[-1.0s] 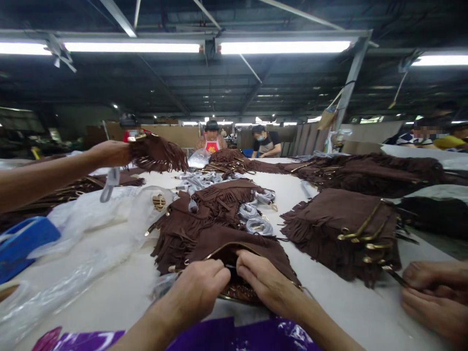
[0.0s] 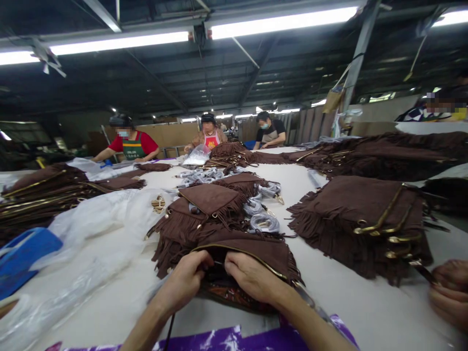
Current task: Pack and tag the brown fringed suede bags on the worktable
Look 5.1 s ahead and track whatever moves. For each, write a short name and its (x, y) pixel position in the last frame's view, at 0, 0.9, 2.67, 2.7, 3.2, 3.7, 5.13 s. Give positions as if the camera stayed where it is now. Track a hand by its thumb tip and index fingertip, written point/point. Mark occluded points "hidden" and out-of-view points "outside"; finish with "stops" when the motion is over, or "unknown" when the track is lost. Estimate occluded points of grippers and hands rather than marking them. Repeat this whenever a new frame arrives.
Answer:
brown fringed suede bag: (240, 266) (237, 265) (249, 258) (249, 258) (253, 251) (243, 232) (249, 259)
right hand: (228, 264)/(228, 276) (221, 249)/(222, 259) (266, 247)/(272, 254) (266, 247)/(273, 254) (269, 227)/(276, 237) (255, 225)/(259, 236) (220, 253)/(218, 264)

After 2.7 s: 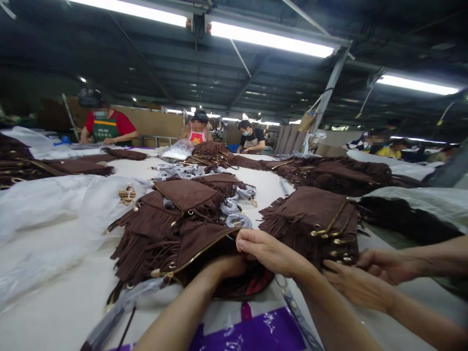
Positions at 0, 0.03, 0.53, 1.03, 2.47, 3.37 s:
brown fringed suede bag: (219, 255) (220, 255) (224, 248) (218, 233) (217, 257) (223, 261)
right hand: (238, 244)/(243, 251) (238, 244)/(243, 250) (244, 225)/(248, 235) (231, 223)/(234, 233) (192, 249)/(188, 261) (249, 260)/(256, 267)

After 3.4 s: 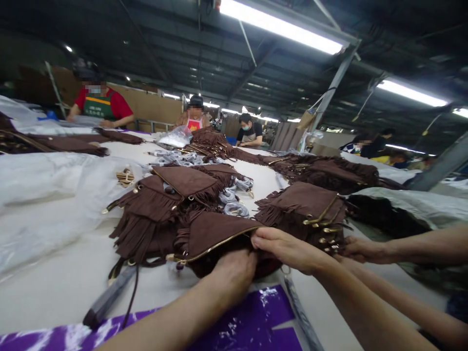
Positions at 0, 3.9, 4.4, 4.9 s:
brown fringed suede bag: (223, 244) hidden hidden (246, 241)
coiled plastic-wrapped strap with gold clasps: (236, 210) (184, 219) (194, 209) (246, 251)
left hand: (250, 272)/(260, 258) (163, 232)/(188, 228) (187, 219)/(191, 224) (276, 222)/(266, 227)

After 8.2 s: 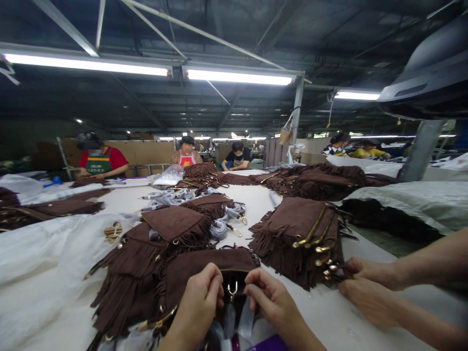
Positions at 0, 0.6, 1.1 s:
left hand: (223, 276)/(223, 289) (237, 284)/(234, 290) (235, 295)/(237, 309)

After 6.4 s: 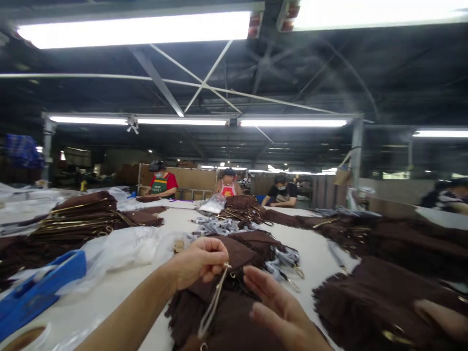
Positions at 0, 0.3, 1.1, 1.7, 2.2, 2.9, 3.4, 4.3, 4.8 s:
brown fringed suede bag: (227, 322) (227, 322) outside outside outside (273, 350) outside outside outside
brown paper hang tag with string: (207, 320) outside outside outside outside outside outside outside outside
left hand: (232, 258)/(223, 261) (297, 297)/(285, 296) outside outside outside (345, 350)/outside outside outside outside
right hand: (252, 301)/(247, 268) (290, 312)/(287, 320) outside outside (355, 325)/(360, 342) outside outside outside outside

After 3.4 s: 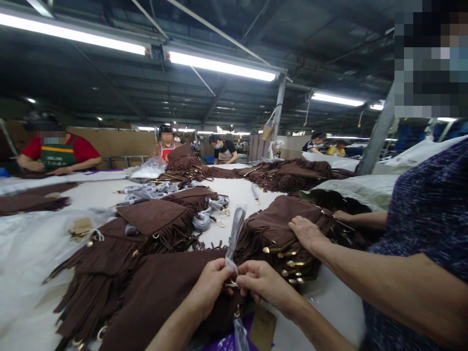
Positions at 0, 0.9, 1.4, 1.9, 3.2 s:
brown paper hang tag with string: (262, 328) (274, 322) (264, 336) (265, 339) (249, 316)
left hand: (239, 267)/(235, 274) (226, 277)/(220, 283) (231, 270)/(225, 280) (234, 282)/(229, 287) (252, 301)/(249, 288)
right hand: (234, 281)/(234, 283) (245, 279)/(245, 287) (233, 279)/(234, 289) (237, 274)/(239, 285) (243, 281)/(231, 276)

